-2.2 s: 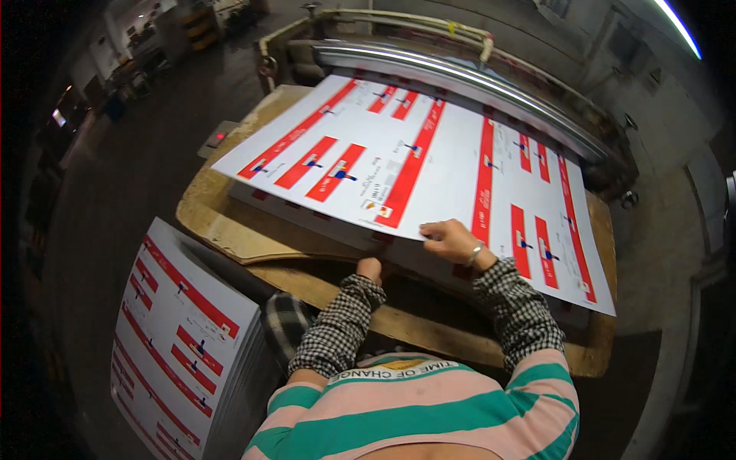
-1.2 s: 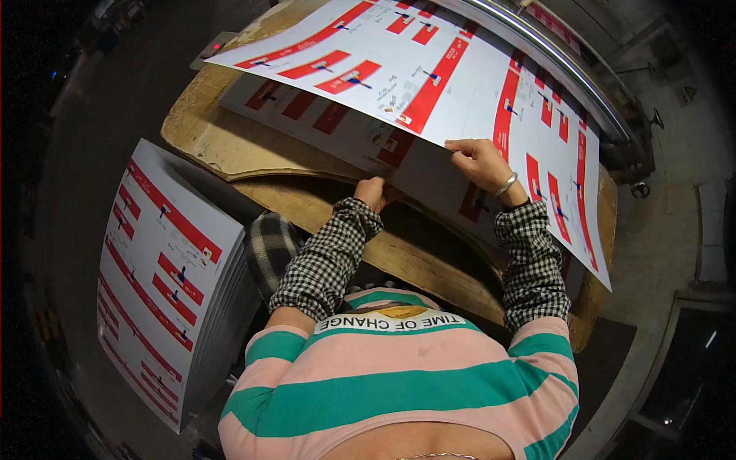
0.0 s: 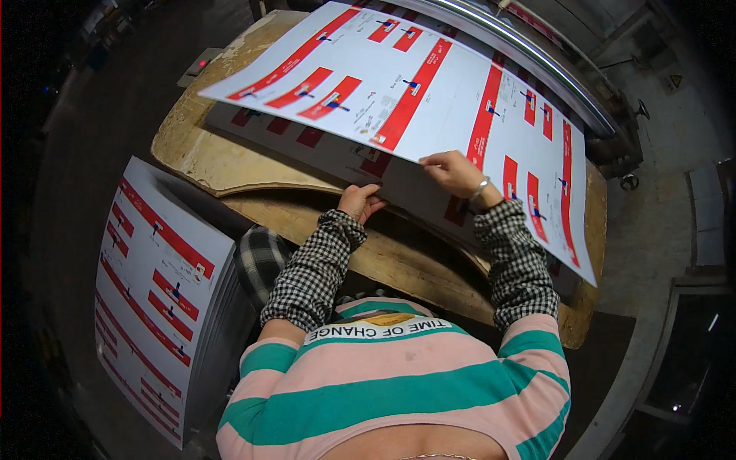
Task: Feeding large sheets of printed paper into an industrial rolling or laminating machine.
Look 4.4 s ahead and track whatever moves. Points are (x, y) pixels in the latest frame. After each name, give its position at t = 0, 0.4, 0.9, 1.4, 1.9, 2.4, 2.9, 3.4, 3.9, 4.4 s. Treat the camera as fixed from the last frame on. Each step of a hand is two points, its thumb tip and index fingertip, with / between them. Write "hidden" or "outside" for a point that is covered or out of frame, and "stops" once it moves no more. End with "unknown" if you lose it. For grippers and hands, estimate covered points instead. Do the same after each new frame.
stack of red and white printed sheets: (385, 172) (397, 204) (402, 154) (381, 172) (392, 177) (394, 176) (398, 184) (433, 130) (418, 176) (411, 143)
red and white printed sheet: (443, 109) (440, 106) (452, 56) hidden hidden hidden hidden hidden hidden hidden
red and white printed sheet: hidden hidden (420, 123) (437, 94) (443, 99) (457, 74) hidden hidden hidden hidden
red and white printed sheet: hidden hidden hidden hidden hidden (431, 122) (445, 97) (475, 57) hidden hidden
red and white printed sheet: hidden hidden hidden hidden hidden hidden hidden (449, 116) (471, 91) (455, 85)
left hand: (377, 186)/(381, 185) (371, 190)/(377, 189) (382, 187)/(382, 184) (393, 187)/(388, 184) (395, 186)/(394, 173) (398, 185)/(397, 175) (393, 185)/(390, 184) (408, 173)/(405, 161) (402, 180)/(398, 172) (399, 180)/(398, 167)
right hand: (427, 172)/(421, 169) (416, 194)/(412, 190) (406, 200)/(404, 168) (414, 173)/(415, 165) (416, 173)/(416, 170) (414, 178)/(411, 158) (419, 174)/(414, 167) (414, 171)/(419, 141) (434, 158)/(431, 154) (409, 169)/(414, 144)

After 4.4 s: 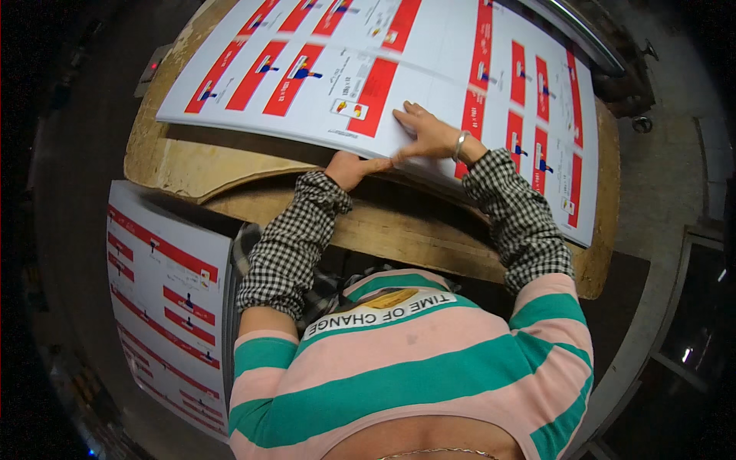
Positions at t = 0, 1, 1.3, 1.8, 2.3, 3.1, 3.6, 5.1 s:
stack of red and white printed sheets: (397, 115) (366, 139) (371, 152) (397, 94) (351, 177) (341, 146) (354, 155) (392, 82)
red and white printed sheet: (414, 103) (426, 49) (425, 38) outside hidden hidden hidden hidden
red and white printed sheet: hidden hidden hidden (422, 55) (414, 34) outside hidden hidden
left hand: (388, 164)/(385, 146) (373, 166)/(383, 161) (384, 167)/(381, 147) (383, 188)/(380, 157) (372, 191)/(369, 184) (381, 194)/(380, 178) (380, 185)/(376, 173) (375, 189)/(375, 161)
right hand: (399, 146)/(402, 112) (410, 130)/(402, 124) (407, 138)/(402, 129) (393, 186)/(383, 137) (396, 169)/(386, 161) (411, 140)/(402, 135) (401, 148)/(400, 138) (390, 191)/(381, 138)

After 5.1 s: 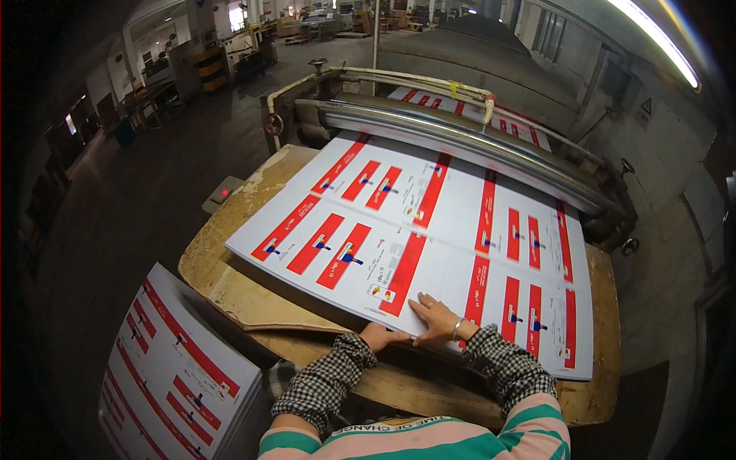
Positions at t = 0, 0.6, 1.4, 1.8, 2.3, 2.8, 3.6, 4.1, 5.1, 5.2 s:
stack of red and white printed sheets: (425, 270) (408, 321) (401, 306) (404, 325) (419, 298) (402, 325) (417, 308) (412, 310) (392, 328) (393, 325)
red and white printed sheet: (437, 270) (453, 237) (463, 191) hidden hidden hidden hidden hidden hidden hidden
red and white printed sheet: hidden hidden (446, 246) (441, 248) (451, 216) hidden hidden hidden hidden hidden
red and white printed sheet: hidden hidden hidden hidden (432, 272) (439, 260) (473, 181) hidden hidden hidden
left hand: (408, 336)/(409, 319) (413, 329)/(413, 321) (410, 330)/(410, 323) (410, 337)/(409, 324) (409, 335)/(410, 322) (411, 334)/(412, 325) (416, 328)/(414, 317) (416, 323)/(413, 313) (413, 342)/(410, 332) (415, 341)/(412, 330)
right hand: (417, 340)/(415, 305) (433, 319)/(425, 310) (434, 303)/(430, 300) (424, 324)/(422, 316) (419, 333)/(418, 302) (422, 324)/(417, 320) (439, 305)/(433, 297) (433, 301)/(430, 295) (430, 326)/(422, 320) (431, 323)/(423, 318)

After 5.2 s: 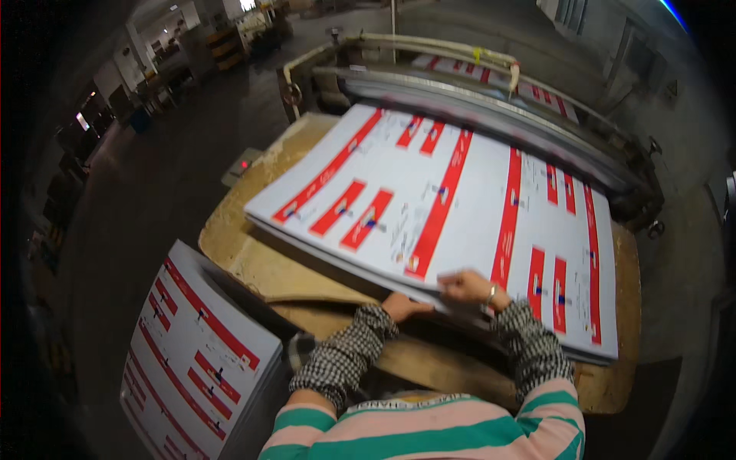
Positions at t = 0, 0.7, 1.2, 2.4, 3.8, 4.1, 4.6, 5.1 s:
stack of red and white printed sheets: (408, 291) (419, 270) (419, 272) (463, 271) (473, 244) (456, 263) (451, 270) hidden
red and white printed sheet: (471, 207) (482, 158) hidden hidden hidden hidden hidden hidden
red and white printed sheet: hidden (465, 216) (468, 197) hidden hidden hidden hidden hidden
red and white printed sheet: hidden hidden hidden hidden (496, 216) (511, 191) (494, 188) (490, 145)
red and white printed sheet: hidden hidden hidden hidden hidden hidden (463, 268) (468, 215)
left hand: (431, 309)/(429, 296) (429, 297)/(430, 285) (429, 294)/(428, 284) (449, 284)/(446, 275) (444, 281)/(442, 271) (440, 271)/(439, 274) (440, 282)/(438, 278) (425, 297)/(427, 293)
right hand: (449, 289)/(440, 284) (450, 264)/(444, 258) (448, 264)/(447, 258) (463, 254)/(465, 244) (454, 280)/(453, 253) (472, 236)/(470, 239) (461, 248)/(464, 247) (446, 289)/(438, 270)

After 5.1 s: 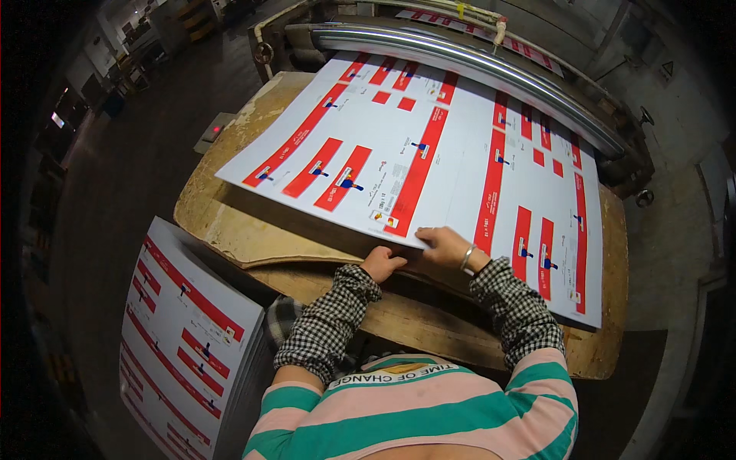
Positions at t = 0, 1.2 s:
red and white printed sheet: (449, 172) (496, 95)
left hand: (406, 263)/(408, 259) (423, 259)/(423, 249)
right hand: (428, 254)/(419, 233) (428, 240)/(434, 219)

